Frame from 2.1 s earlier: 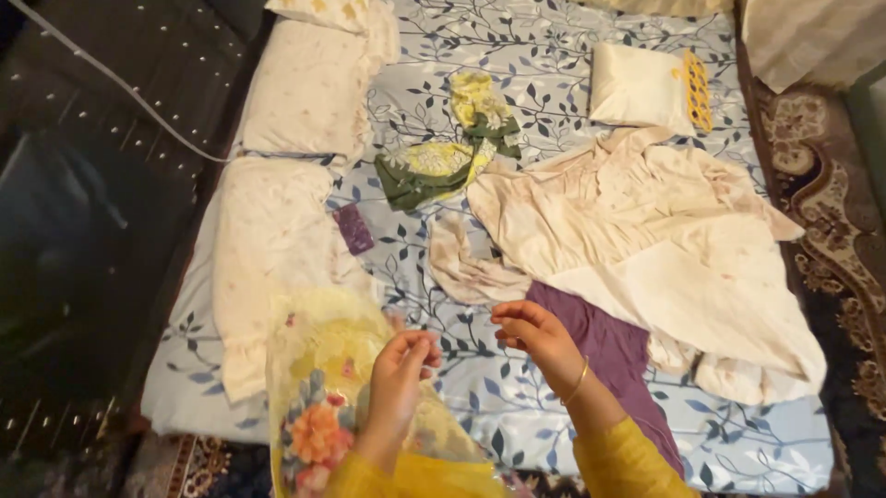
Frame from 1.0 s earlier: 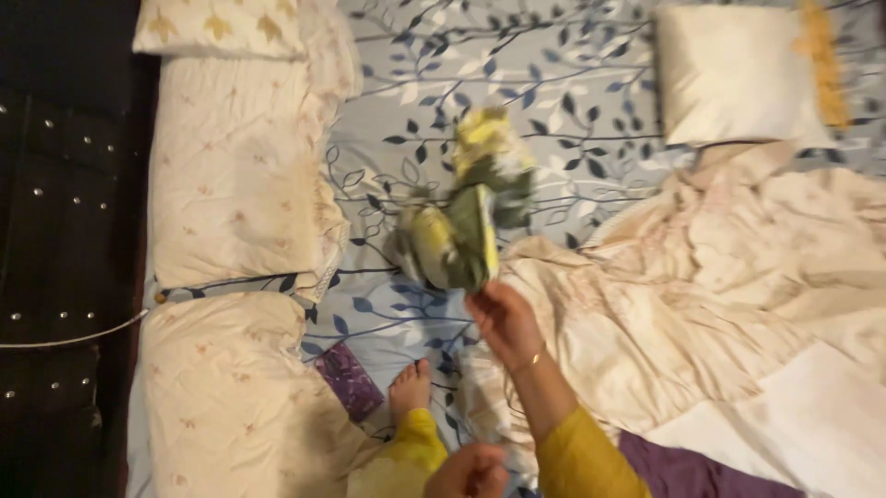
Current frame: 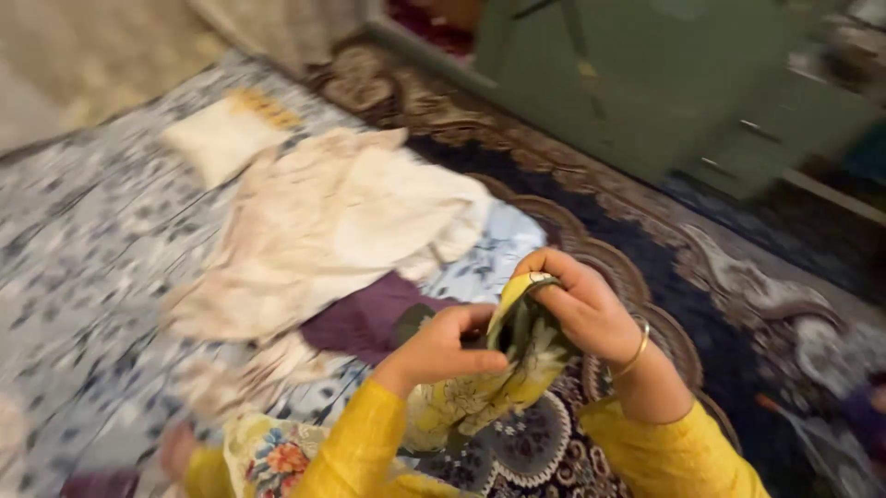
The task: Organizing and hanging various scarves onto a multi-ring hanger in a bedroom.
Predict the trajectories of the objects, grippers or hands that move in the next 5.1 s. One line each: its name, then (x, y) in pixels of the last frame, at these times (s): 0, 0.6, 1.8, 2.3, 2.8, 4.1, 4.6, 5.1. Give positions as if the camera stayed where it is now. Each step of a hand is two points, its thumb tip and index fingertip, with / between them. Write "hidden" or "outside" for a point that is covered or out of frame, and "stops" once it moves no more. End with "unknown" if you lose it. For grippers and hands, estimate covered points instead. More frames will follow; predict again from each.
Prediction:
green and yellow floral scarf: (491, 376) (723, 387) outside outside outside (846, 428) (875, 465) outside
left hand: (501, 355)/(514, 328) (673, 324)/(675, 306) (778, 191)/(799, 198) outside outside (732, 176)/(740, 183) (799, 174)/(787, 172) outside
right hand: (532, 290)/(516, 289) (829, 339)/(818, 333) outside outside outside outside outside outside

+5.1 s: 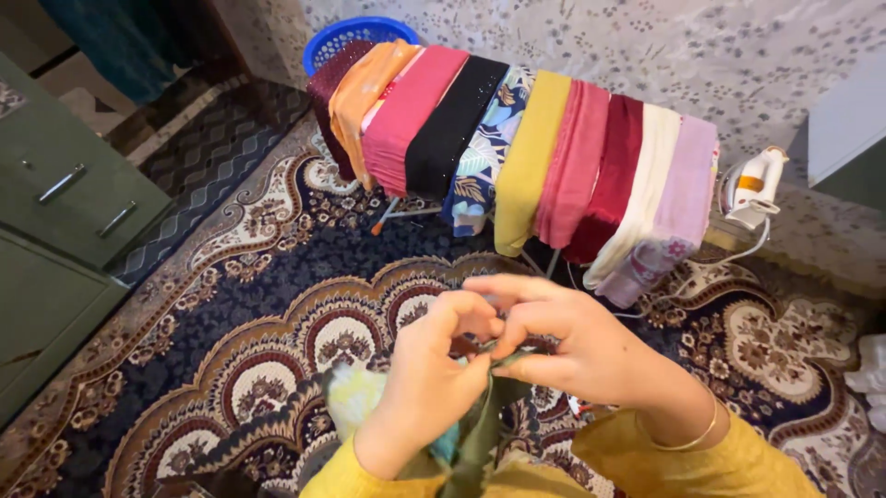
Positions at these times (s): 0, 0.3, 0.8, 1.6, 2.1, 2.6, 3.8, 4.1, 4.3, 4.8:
green and yellow floral scarf: (478, 429) (476, 419) (497, 376) (469, 317) (531, 386) (529, 413) (489, 381) (492, 432) (456, 438) (468, 422)
left hand: (490, 343)/(479, 308) (490, 347)/(480, 311) (423, 335)/(427, 316) (297, 295)/(303, 285) (545, 377)/(548, 325) (547, 354)/(557, 355) (135, 414)/(139, 405) (235, 304)/(230, 299) (396, 283)/(397, 269) (483, 330)/(484, 268)
right hand: (504, 370)/(507, 350) (507, 351)/(510, 341) (558, 329)/(558, 321) (626, 283)/(626, 276) (569, 352)/(558, 338) (579, 339)/(575, 324) unknown

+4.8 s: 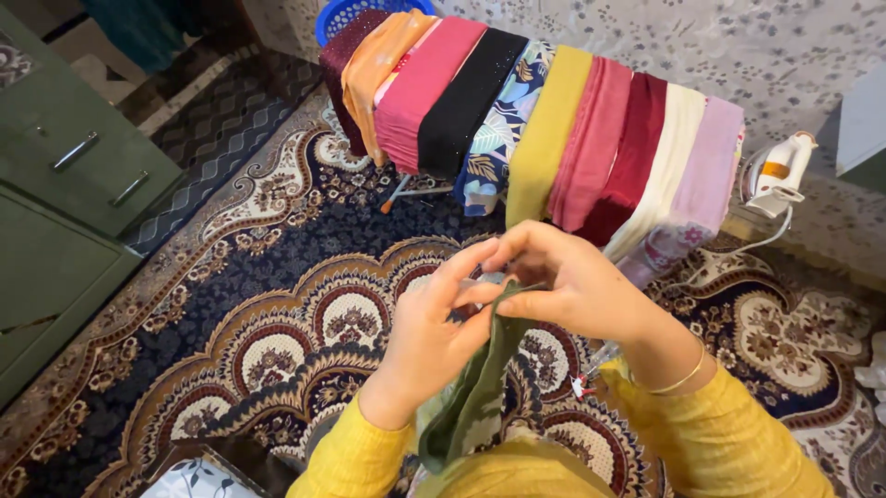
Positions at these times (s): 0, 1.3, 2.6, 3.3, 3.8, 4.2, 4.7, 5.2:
green and yellow floral scarf: (471, 394) (523, 350) (504, 410) (547, 311) (535, 336) (533, 341) (511, 319) (516, 310)
left hand: (489, 304)/(492, 242) (315, 324)/(318, 300) (317, 413)/(310, 410) (522, 317)/(527, 310) (514, 322)/(526, 298) (454, 306)/(463, 288) (457, 235)/(446, 234) (521, 257)/(517, 250)
right hand: (501, 308)/(493, 265) (719, 336)/(726, 324) (796, 394)/(780, 378) (540, 339)/(536, 328) (555, 334)/(551, 289) (622, 336)/(635, 319) (565, 262)/(575, 250) (527, 266)/(535, 228)

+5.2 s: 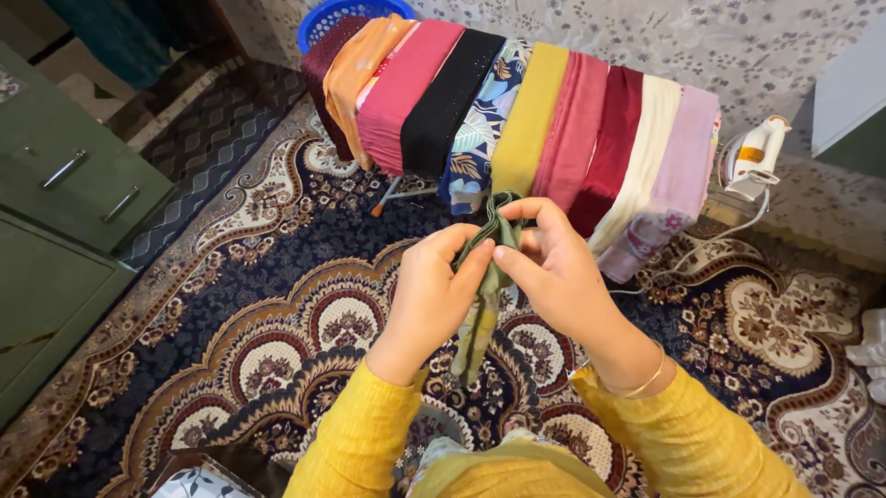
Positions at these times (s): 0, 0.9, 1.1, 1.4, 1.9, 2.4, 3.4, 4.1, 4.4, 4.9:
green and yellow floral scarf: (482, 293) (520, 244) (548, 199) (600, 106) (597, 90) (515, 137) (544, 123) stops
left hand: (489, 245)/(487, 238) (535, 247)/(526, 164) (533, 255)/(536, 224) (513, 206)/(522, 202) (493, 188)/(499, 193) (487, 178)/(489, 186) (389, 210)/(387, 212) (159, 316)/(164, 306) (42, 407)/(46, 395) outside
right hand: (499, 254)/(505, 217) (548, 163)/(532, 150) (605, 37)/(587, 32) unknown

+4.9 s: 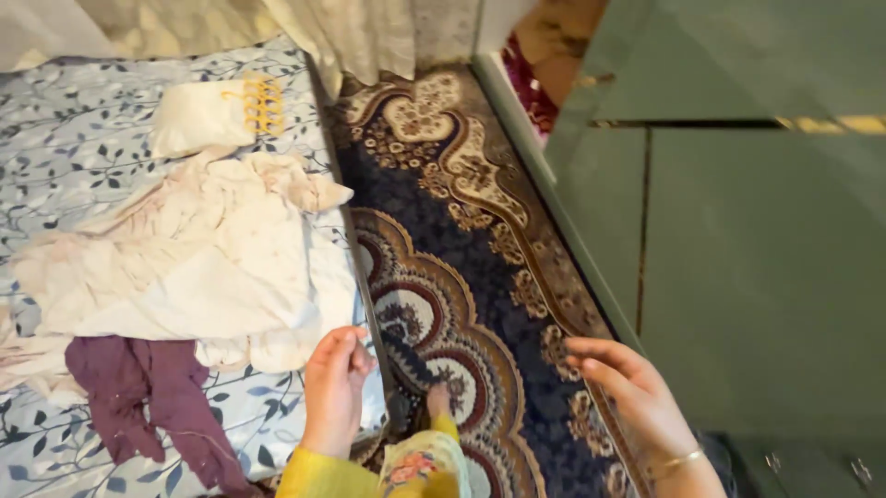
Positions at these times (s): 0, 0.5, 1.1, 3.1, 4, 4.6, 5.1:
yellow multi-ring hanger: (262, 107) (262, 107) (262, 107) (262, 114) (290, 81) (378, 210) (411, 365)
left hand: (348, 335)/(361, 335) (408, 93)/(416, 85) outside (287, 45)/(287, 51) (339, 111)/(335, 117) (453, 235)/(443, 236) (503, 359)/(490, 358)
right hand: (587, 366)/(572, 346) (431, 107)/(428, 45) outside (242, 106)/(245, 109) (205, 67)/(211, 85) (310, 217)/(320, 229) (317, 448)/(332, 458)

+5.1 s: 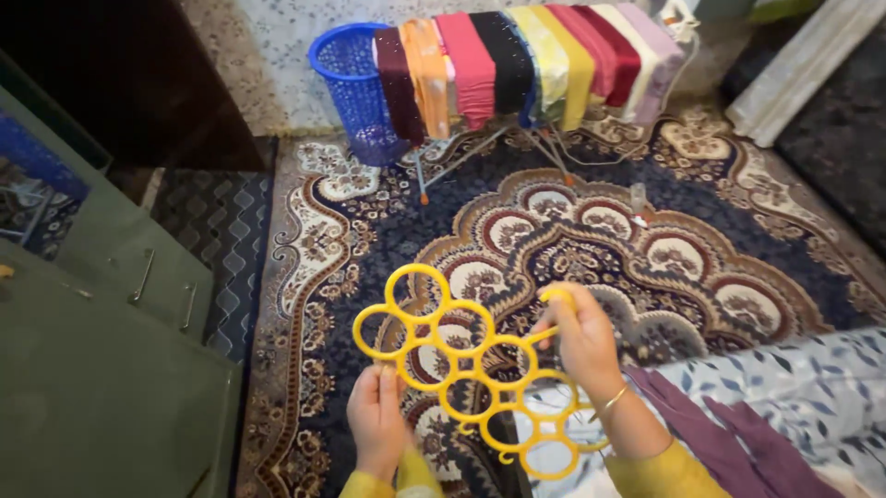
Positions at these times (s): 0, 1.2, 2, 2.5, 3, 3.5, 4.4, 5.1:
yellow multi-ring hanger: (478, 371) (421, 35) outside outside outside outside outside outside
orange scarf: (425, 72) (425, 72) (425, 72) (426, 68) (434, 93) (432, 73) (443, 61) (435, 3)
left hand: (387, 370)/(398, 377) (418, 51)/(414, 53) outside outside outside outside outside outside
right hand: (555, 298)/(543, 294) (412, 31)/(411, 36) (401, 7)/(403, 9) (426, 42)/(437, 37) (439, 67)/(442, 73) (435, 31)/(448, 32) (401, 24)/(410, 17) outside

